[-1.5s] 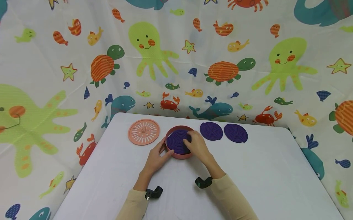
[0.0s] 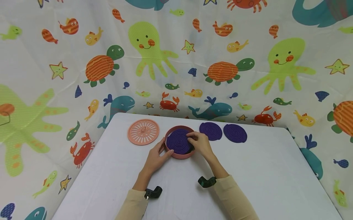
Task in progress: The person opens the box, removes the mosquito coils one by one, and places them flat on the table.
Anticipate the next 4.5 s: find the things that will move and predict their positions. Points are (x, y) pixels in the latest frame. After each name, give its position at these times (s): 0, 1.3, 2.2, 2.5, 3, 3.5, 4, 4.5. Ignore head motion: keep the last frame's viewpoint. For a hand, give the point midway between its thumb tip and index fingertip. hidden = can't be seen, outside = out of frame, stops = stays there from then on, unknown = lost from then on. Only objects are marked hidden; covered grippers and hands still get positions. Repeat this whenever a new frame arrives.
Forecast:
purple mosquito coil: (180, 141) (181, 141) (183, 139) (185, 138) (189, 137) (193, 136) (198, 134) (205, 132)
right hand: (184, 138) (186, 138) (189, 136) (191, 135) (196, 135) (201, 134) (206, 133) (213, 132)

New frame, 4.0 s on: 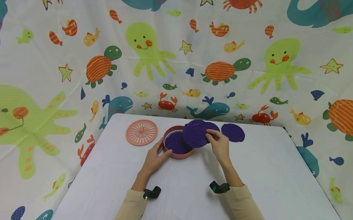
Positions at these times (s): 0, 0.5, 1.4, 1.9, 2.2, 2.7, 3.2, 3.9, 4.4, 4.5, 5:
purple mosquito coil: (196, 134) (203, 132) (218, 130) (225, 129) (230, 128) (236, 128) (244, 130) (250, 129) (254, 129) (254, 129) (257, 130)
right hand: (204, 132) (211, 131) (226, 130) (233, 129) (238, 129) (245, 130) (252, 131) (258, 132) (261, 132) (262, 132) (265, 132)

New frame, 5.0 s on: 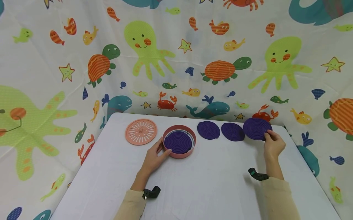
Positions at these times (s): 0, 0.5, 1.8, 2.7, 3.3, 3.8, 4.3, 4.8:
right hand: (265, 131) (267, 133) (265, 136) (264, 137) (264, 138) (266, 141) (266, 143) (268, 141)

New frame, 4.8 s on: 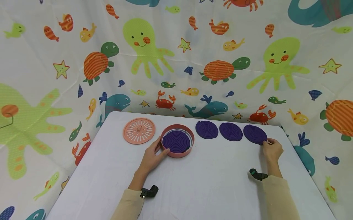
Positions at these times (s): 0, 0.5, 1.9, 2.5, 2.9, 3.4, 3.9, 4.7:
right hand: (265, 141) (267, 136) (262, 127) (257, 126) (253, 126) (247, 126) (242, 125) (233, 125)

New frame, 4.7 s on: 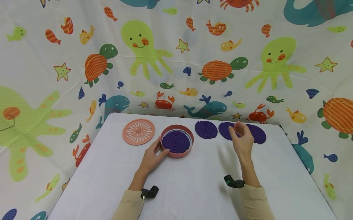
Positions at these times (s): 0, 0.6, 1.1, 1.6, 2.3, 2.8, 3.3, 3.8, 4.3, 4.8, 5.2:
right hand: (231, 125) (222, 125) (213, 126) (206, 127) (196, 129) (190, 130) (185, 131) (182, 132) (179, 133) (178, 134) (176, 136)

